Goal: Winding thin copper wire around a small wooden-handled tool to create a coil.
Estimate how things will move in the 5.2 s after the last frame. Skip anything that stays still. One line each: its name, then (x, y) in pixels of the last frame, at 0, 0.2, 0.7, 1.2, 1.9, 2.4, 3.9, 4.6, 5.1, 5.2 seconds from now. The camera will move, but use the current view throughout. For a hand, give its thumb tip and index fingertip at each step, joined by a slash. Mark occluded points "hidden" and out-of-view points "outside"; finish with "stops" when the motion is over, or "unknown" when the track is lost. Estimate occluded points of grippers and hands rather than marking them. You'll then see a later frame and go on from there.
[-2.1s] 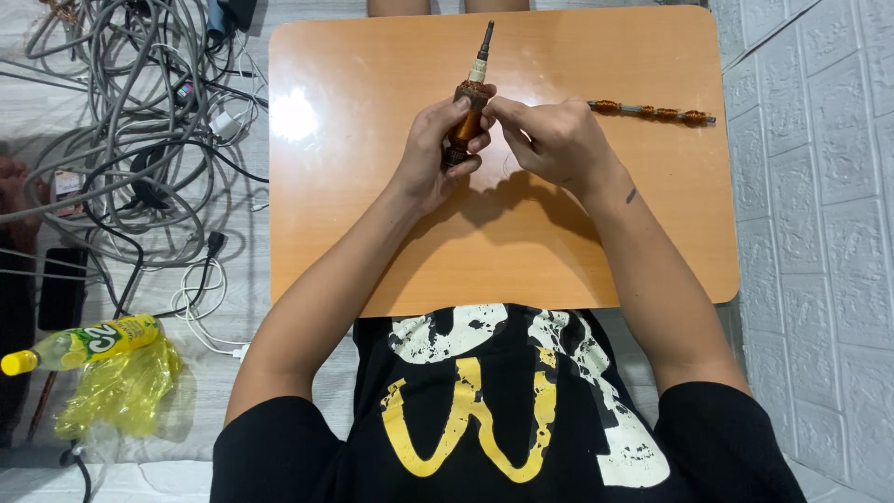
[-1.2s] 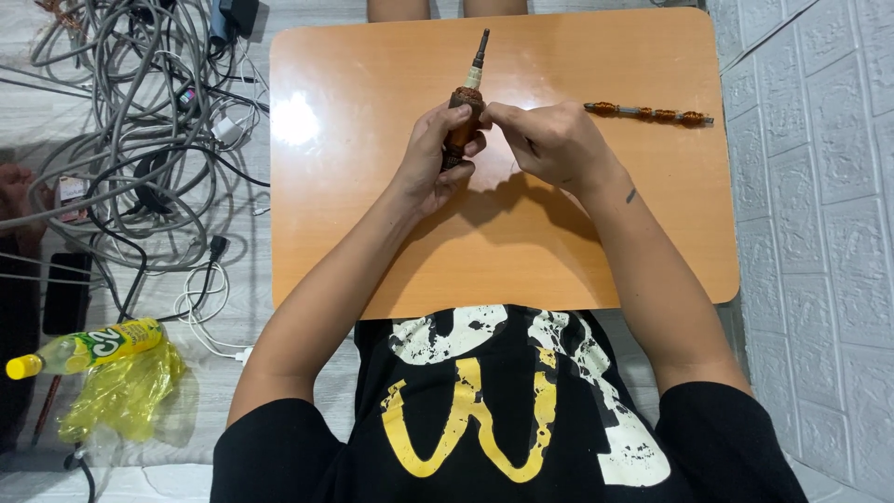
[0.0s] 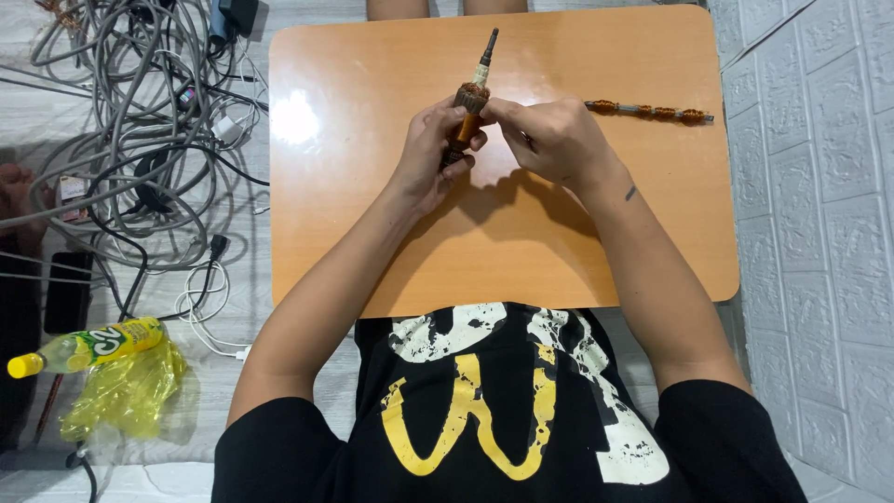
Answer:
left hand: (463, 110)/(482, 98) (459, 104)/(473, 113) (455, 96)/(473, 109) (465, 104)/(480, 103) (451, 99)/(464, 110) (460, 107)/(458, 113) (475, 119)/(474, 107) (462, 95)/(488, 96) stops

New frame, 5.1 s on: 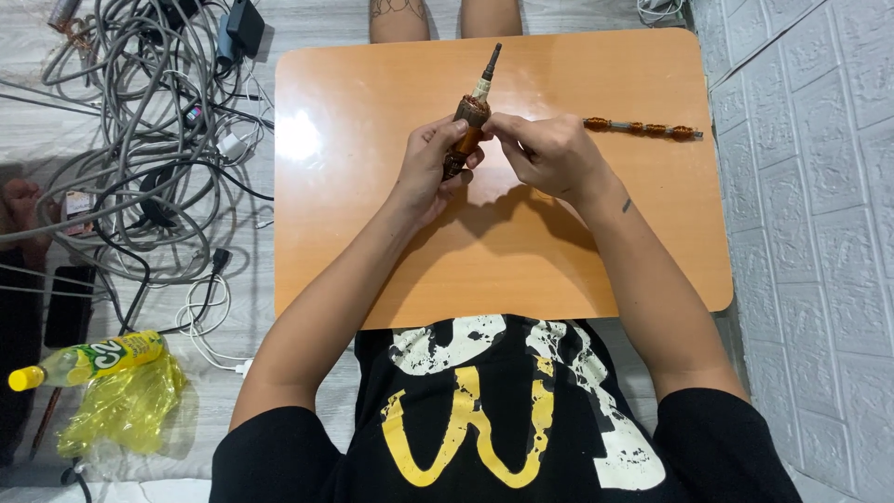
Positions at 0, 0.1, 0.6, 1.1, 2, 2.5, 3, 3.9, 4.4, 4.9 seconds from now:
left hand: (462, 119)/(482, 118) (463, 120)/(482, 116) (458, 115)/(481, 114) (456, 113)/(472, 104) (467, 117)/(480, 129) (460, 113)/(476, 117) (457, 111)/(478, 130) (449, 114)/(475, 120) (447, 112)/(477, 108) (446, 117)/(474, 101)

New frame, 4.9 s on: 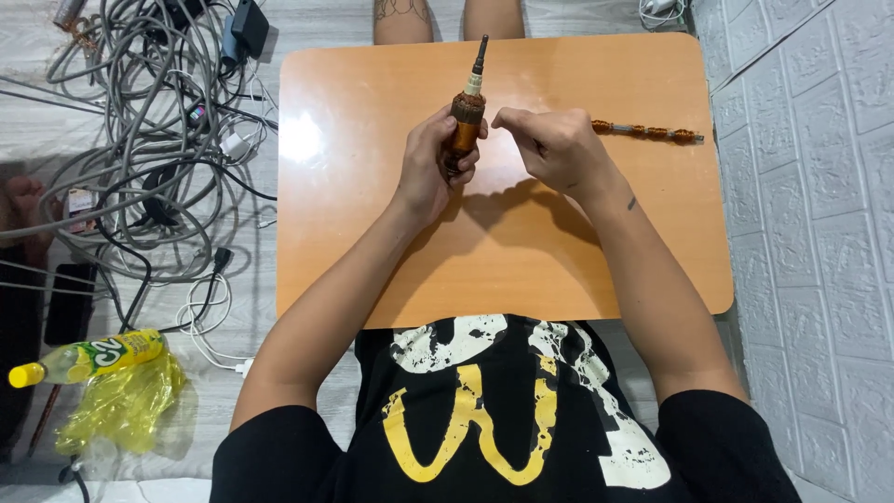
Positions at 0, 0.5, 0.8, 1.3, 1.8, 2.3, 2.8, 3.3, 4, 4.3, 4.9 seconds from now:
wooden-handled tool with copper coil: (467, 117) (457, 107) (458, 109) (458, 110) (463, 115) (456, 114) (455, 112) (454, 115) (457, 115) (448, 114) (448, 112)
left hand: (449, 117)/(477, 102) (447, 108)/(466, 94) (452, 115)/(468, 102) (446, 108)/(472, 95) (453, 119)/(481, 104) (451, 119)/(477, 103) (458, 115)/(476, 107) (433, 103)/(475, 104) (436, 108)/(475, 97) (451, 109)/(464, 110) (435, 95)/(463, 97)
right hand: (515, 115)/(489, 117) (517, 114)/(491, 116) (522, 117)/(507, 117) (518, 124)/(503, 124) (519, 115)/(509, 120) (521, 119)/(507, 123) (530, 105)/(500, 103) (531, 108)/(499, 113) (531, 109)/(501, 108) (528, 107)/(495, 103) (521, 107)/(500, 108)

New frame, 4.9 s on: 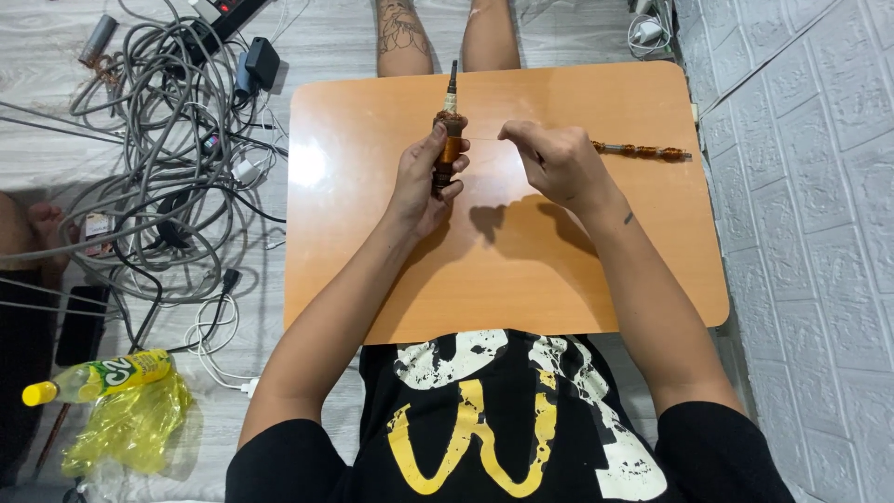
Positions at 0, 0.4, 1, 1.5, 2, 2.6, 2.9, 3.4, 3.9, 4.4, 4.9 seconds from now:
wooden-handled tool with copper coil: (448, 136) (454, 140) (451, 136) (441, 133) (400, 113) (322, 77) (328, 86) (393, 94) (424, 124) (426, 132) (426, 134)
metal rod wrapped with copper wire: (636, 151) (636, 151) (636, 151) (636, 151) (636, 151) (624, 145) (613, 155) stops
thin copper wire strand: (483, 140) (485, 141) (482, 145) (481, 135) (460, 128) (428, 120) (452, 111) (449, 119) (446, 127) (442, 136) (439, 141)
left hand: (437, 121)/(462, 122) (436, 121)/(471, 125) (450, 128)/(469, 129) (441, 131)/(460, 123) (397, 114)/(415, 105) (316, 71)/(331, 66) (329, 87)/(341, 81) (409, 102)/(411, 95) (425, 124)/(440, 123) (408, 120)/(446, 123) (422, 134)/(439, 120)
right hand: (515, 130)/(496, 131) (519, 131)/(496, 135) (515, 138)/(494, 139) (510, 133)/(507, 128) (510, 150)/(505, 141) (509, 166)/(500, 154) (537, 130)/(528, 133) (457, 158)/(466, 76) (441, 137)/(439, 134) (451, 136)/(446, 132) (447, 143)/(444, 132)

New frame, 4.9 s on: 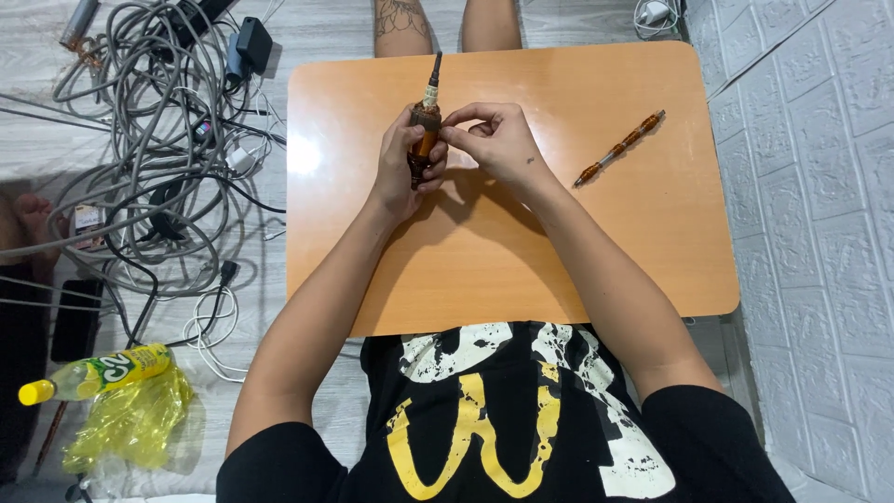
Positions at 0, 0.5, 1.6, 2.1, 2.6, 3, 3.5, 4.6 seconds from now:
left hand: (421, 125)/(438, 111) (429, 127)/(436, 118) (413, 123)/(432, 121) (417, 123)/(445, 114) (404, 108)/(442, 104) (412, 118)/(441, 104) (415, 111)/(436, 104) (405, 114)/(430, 107)

